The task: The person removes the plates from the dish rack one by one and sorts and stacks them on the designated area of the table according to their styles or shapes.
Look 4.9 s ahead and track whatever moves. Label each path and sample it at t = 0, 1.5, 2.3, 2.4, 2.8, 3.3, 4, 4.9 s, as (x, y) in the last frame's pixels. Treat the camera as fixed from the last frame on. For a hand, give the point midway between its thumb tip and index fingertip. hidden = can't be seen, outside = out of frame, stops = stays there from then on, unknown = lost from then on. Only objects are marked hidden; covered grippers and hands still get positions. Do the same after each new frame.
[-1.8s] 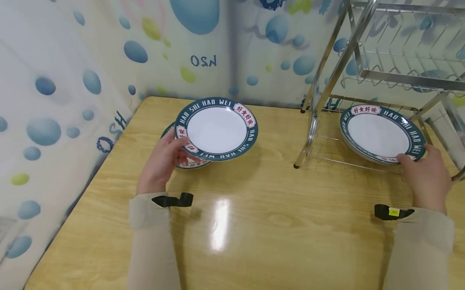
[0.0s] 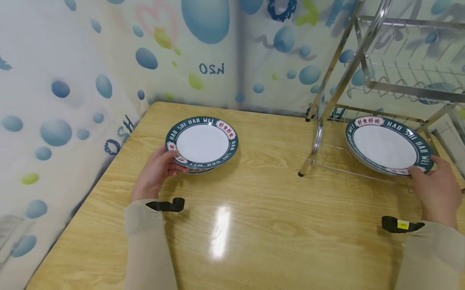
left hand: (175, 146) (168, 149) (166, 150) (166, 150) (164, 149) (167, 154) stops

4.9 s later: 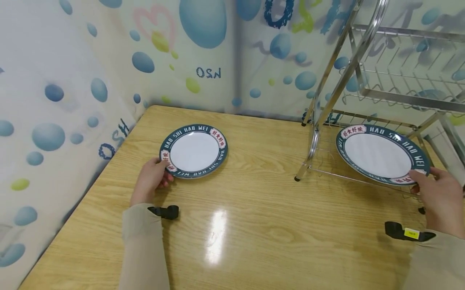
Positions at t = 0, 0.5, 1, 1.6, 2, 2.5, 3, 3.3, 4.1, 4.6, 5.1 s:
white plate with teal lettered rim: (381, 155) (384, 154) (388, 151) (391, 149) (390, 148) (385, 146) (379, 146) (374, 147) (368, 154) stops
left hand: (162, 161) (162, 162) (160, 162) (152, 150) (160, 149) (178, 146) (198, 147) (211, 148) (227, 153) (231, 155) (230, 156)
right hand: (421, 169) (422, 167) (425, 166) (426, 163) (422, 162) (422, 157) (415, 154) (412, 151) (409, 150) (410, 148) (412, 146)

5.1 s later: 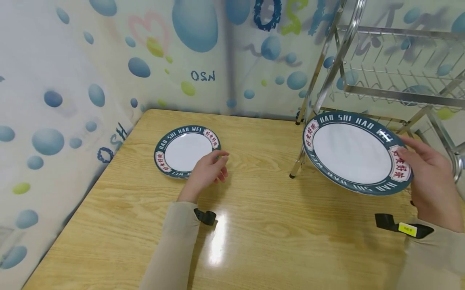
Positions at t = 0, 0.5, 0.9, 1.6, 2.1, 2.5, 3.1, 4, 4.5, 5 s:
white plate with teal lettered rim: (356, 152) (351, 153) (343, 155) (327, 156) (313, 157) (309, 157) (302, 159) (289, 161) (284, 162) (282, 162)
left hand: (224, 156) (218, 150) (218, 151) (230, 155) (243, 157) (247, 151) (252, 155) (254, 162) (250, 163) (246, 160)
right hand: (397, 140) (392, 138) (383, 137) (364, 137) (350, 139) (347, 139) (339, 140) (323, 146) (320, 148) (317, 150)

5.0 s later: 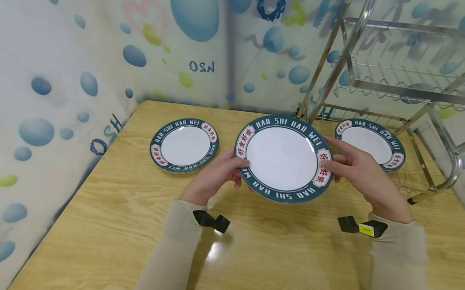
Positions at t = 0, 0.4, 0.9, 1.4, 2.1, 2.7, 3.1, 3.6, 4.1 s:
white plate with teal lettered rim: (283, 159) (275, 154) (274, 154) (269, 152) (265, 147) (254, 142) (246, 142) (230, 141) (217, 140)
left hand: (247, 156) (241, 154) (238, 154) (234, 149) (232, 147) (222, 145) (214, 144) (200, 144) (188, 145)
right hand: (320, 147) (328, 143) (334, 142) (339, 142) (337, 143) (342, 142) (352, 142) (362, 143) (370, 145)

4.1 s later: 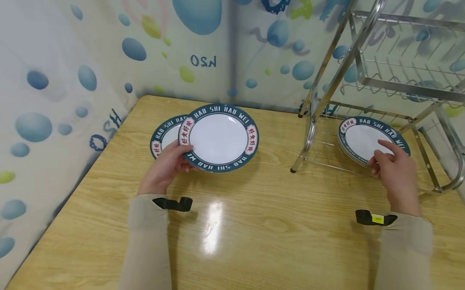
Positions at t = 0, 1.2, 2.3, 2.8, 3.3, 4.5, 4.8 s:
white plate with teal lettered rim: (219, 138) (192, 136) (185, 137) stops
left hand: (189, 142) (164, 140) (159, 144) (158, 146) (152, 148) (153, 150) (156, 152)
right hand: (375, 144) (392, 151) (401, 161) (398, 160) (400, 160) (394, 161) (393, 161)

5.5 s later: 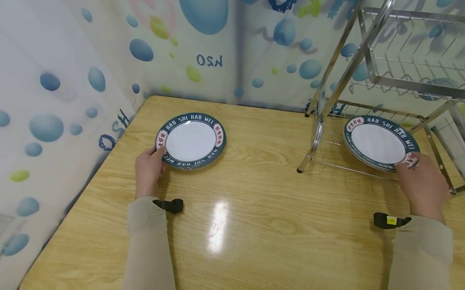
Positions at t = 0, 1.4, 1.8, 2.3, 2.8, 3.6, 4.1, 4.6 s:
white plate with teal lettered rim: (381, 143) (385, 141) (390, 143) (386, 145) (375, 144) (369, 141) (371, 141) (369, 144)
left hand: (159, 146) (165, 135) (174, 134) (181, 134) (187, 134) (203, 136) (211, 136) (220, 137)
right hand: (406, 161) (411, 158) (412, 156) (424, 153) (409, 149) (408, 142) (410, 139) (410, 139)

